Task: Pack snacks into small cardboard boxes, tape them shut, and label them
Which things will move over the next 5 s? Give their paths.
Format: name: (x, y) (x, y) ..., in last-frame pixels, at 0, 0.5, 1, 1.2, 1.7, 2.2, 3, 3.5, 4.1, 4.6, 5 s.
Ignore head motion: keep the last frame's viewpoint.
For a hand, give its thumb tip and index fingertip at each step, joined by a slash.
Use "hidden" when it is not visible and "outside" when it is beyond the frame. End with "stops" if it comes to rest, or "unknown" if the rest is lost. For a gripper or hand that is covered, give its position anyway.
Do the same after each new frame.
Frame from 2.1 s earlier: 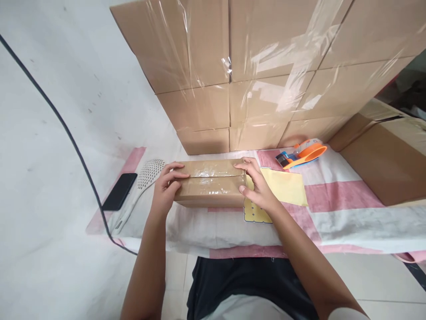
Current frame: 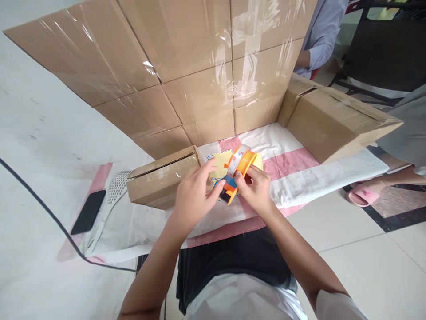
orange and blue tape dispenser: (238, 173) (240, 175) (242, 175) (246, 174) (248, 174) (253, 172) (249, 178) (251, 155) (252, 135) stops
strip of clear tape: hidden hidden hidden hidden (230, 186) (231, 192) (236, 184) (238, 185) (226, 193) (219, 187) (165, 177)
left hand: (218, 183)/(216, 164) (227, 189)/(223, 180) (231, 189)/(227, 192) (232, 185)/(229, 188) (234, 191)/(228, 186) (237, 196)/(226, 196) (248, 186)/(235, 187) (247, 183)/(236, 185) (226, 190)/(218, 189) (217, 191)/(208, 192) (161, 199)/(159, 199)
right hand: (238, 171)/(241, 182) (239, 174)/(243, 186) (240, 176)/(245, 188) (244, 175)/(249, 187) (249, 171)/(255, 184) (255, 163)/(258, 176) (252, 165)/(252, 172) unknown

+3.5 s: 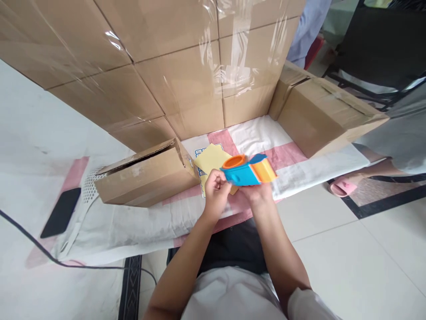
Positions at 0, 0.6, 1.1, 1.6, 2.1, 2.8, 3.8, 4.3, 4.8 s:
small cardboard box: (145, 175) (145, 175) (145, 175) (145, 175) (150, 174) (151, 169) (158, 169) (161, 169) (157, 169)
orange and blue tape dispenser: (239, 150) (242, 128) stops
blank yellow backing sheet: (214, 160) (214, 160) (214, 160) (214, 160) (214, 160) (214, 160) (214, 160) (214, 160) (216, 170)
strip of clear tape: (224, 182) (211, 191) (204, 185) (141, 176) (139, 171) (138, 169) (140, 163) stops
left hand: (234, 180)/(223, 182) (211, 188)/(203, 187) (202, 189)/(193, 190) (138, 200)/(135, 200) (149, 181)/(141, 171) (151, 180)/(131, 165) (152, 181)/(145, 166) stops

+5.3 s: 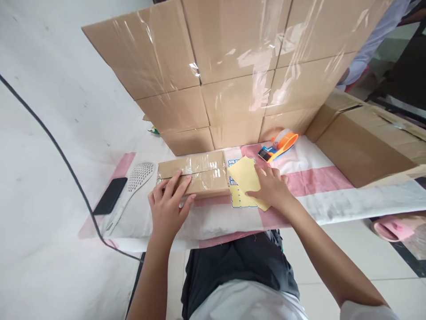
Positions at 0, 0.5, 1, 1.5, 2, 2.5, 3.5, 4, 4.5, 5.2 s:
blank yellow backing sheet: (250, 180) (276, 183) (327, 184) (326, 180) stops
sheet of blue-edged labels: (240, 192) (240, 192) (248, 185) (243, 185) (252, 195) (256, 202) (261, 202) (263, 204) (275, 180) (271, 181)
small blue-edged label: hidden hidden hidden hidden hidden hidden hidden (250, 203) (236, 185) (241, 197)
left hand: (192, 192)/(189, 177) (195, 190)/(189, 174) (264, 219)/(259, 197) (245, 197)/(231, 182) (245, 195)/(230, 178) (250, 191)/(247, 190) (257, 193)/(261, 198) (258, 195)/(261, 199) (231, 188)/(233, 186) (234, 204)/(240, 198)
right hand: (248, 190)/(255, 166) (284, 181)/(285, 164) (283, 182)/(276, 176) (251, 191)/(259, 171) (259, 185)/(259, 187) (258, 193)/(255, 188) (265, 196)/(263, 203) (267, 196)/(258, 199) (283, 176)/(282, 174) (243, 199)/(243, 206)

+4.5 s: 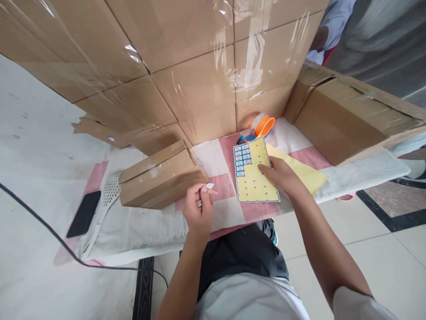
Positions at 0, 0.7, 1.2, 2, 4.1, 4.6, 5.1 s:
small cardboard box: (161, 177) (161, 177) (161, 177) (161, 177) hidden outside (352, 130)
small blue-edged label: (209, 186) (213, 199) (220, 199) (202, 163) hidden hidden hidden
left hand: (203, 190)/(206, 187) (207, 207)/(212, 201) (214, 199)/(216, 200) (150, 184)/(136, 175) (157, 205)/(148, 194) (165, 202)/(158, 191) (168, 201)/(164, 191)
right hand: (260, 166)/(261, 164) (214, 202)/(214, 209) (221, 203)/(217, 204) (205, 158)/(207, 164) unknown

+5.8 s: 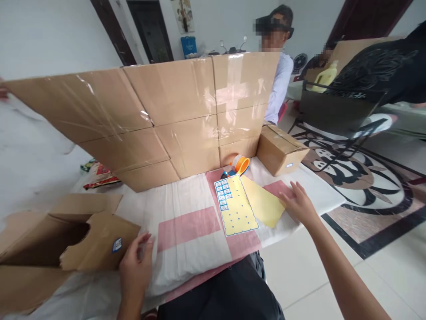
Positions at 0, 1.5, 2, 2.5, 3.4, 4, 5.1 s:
cardboard box with notched flaps: (67, 242) hidden (191, 223) (187, 237) (191, 222) (191, 219) (182, 222)
colorful snack bag: (103, 181) (103, 181) (34, 174) (87, 176) (173, 179) (175, 197) (188, 195)
left hand: (148, 242)/(146, 236) (104, 220)/(89, 201) (41, 183)/(4, 183) unknown

